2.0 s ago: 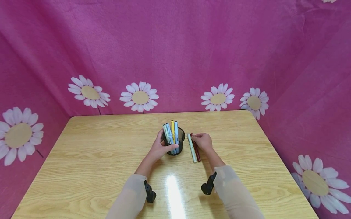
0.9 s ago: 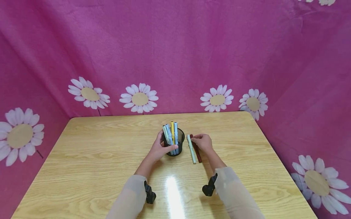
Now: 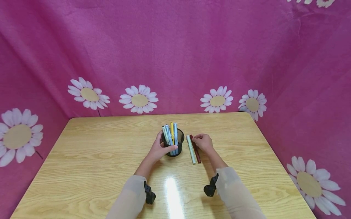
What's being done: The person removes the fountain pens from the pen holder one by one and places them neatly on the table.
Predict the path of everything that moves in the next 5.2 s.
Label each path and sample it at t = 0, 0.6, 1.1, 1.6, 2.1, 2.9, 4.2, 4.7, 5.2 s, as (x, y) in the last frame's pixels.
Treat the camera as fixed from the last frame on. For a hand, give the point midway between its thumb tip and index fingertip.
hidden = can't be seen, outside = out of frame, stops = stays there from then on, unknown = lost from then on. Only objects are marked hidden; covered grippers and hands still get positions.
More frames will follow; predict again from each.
light blue fountain pen: (176, 138) (176, 138) (176, 138) (176, 138) (176, 138) (176, 138) (176, 137) (176, 135) (177, 130)
right hand: (195, 137) (195, 132) (191, 127) (186, 125) (181, 125) (178, 125) (177, 126) (177, 123) (180, 119)

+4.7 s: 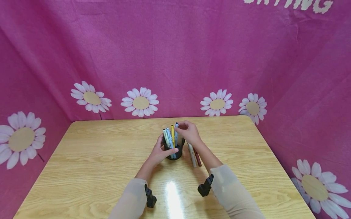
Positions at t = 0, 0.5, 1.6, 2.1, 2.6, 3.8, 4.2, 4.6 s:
light blue fountain pen: (177, 137) (178, 133) (184, 125) (189, 128) (195, 134) (206, 145) (206, 147) (205, 148)
right hand: (178, 126) (180, 122) (189, 111) (192, 114) (197, 119) (205, 129) (205, 132) (205, 132)

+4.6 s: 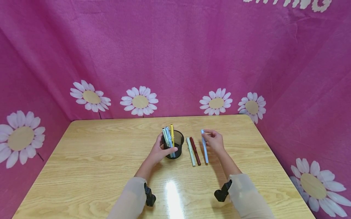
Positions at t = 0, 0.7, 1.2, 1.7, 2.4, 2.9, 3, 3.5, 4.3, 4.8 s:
light blue fountain pen: (205, 147) (203, 148) (203, 149) (200, 150) stops
right hand: (204, 131) (202, 133) (201, 135) (198, 136) stops

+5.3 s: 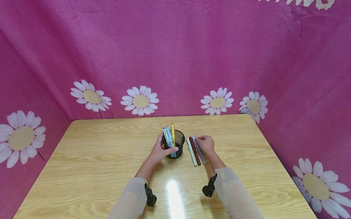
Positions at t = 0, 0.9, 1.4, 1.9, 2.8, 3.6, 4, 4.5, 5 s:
right hand: (198, 138) (199, 135) (195, 128) (189, 126) (179, 123) (176, 125) (174, 125) stops

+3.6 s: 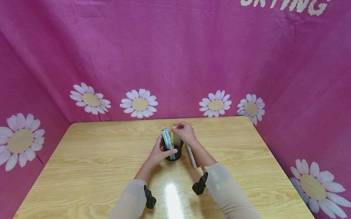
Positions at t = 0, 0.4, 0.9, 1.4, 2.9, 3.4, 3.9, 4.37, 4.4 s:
yellow fountain pen: (173, 139) (173, 140) (173, 140) (174, 140) (181, 130) (187, 128) (191, 128) (194, 129) (194, 129)
right hand: (175, 126) (173, 127) (173, 129) (173, 129) (188, 114) (193, 113) (196, 112) stops

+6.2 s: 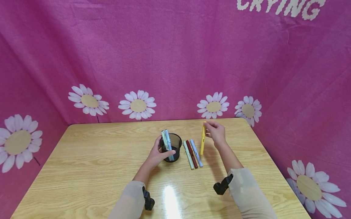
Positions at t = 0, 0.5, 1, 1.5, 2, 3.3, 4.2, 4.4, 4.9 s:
yellow fountain pen: (203, 139) (205, 142) (206, 146) (205, 148) (205, 150) (202, 151) (201, 153) stops
right hand: (206, 122) (207, 126) (207, 129) (206, 132) (206, 133) (203, 136) (200, 139) stops

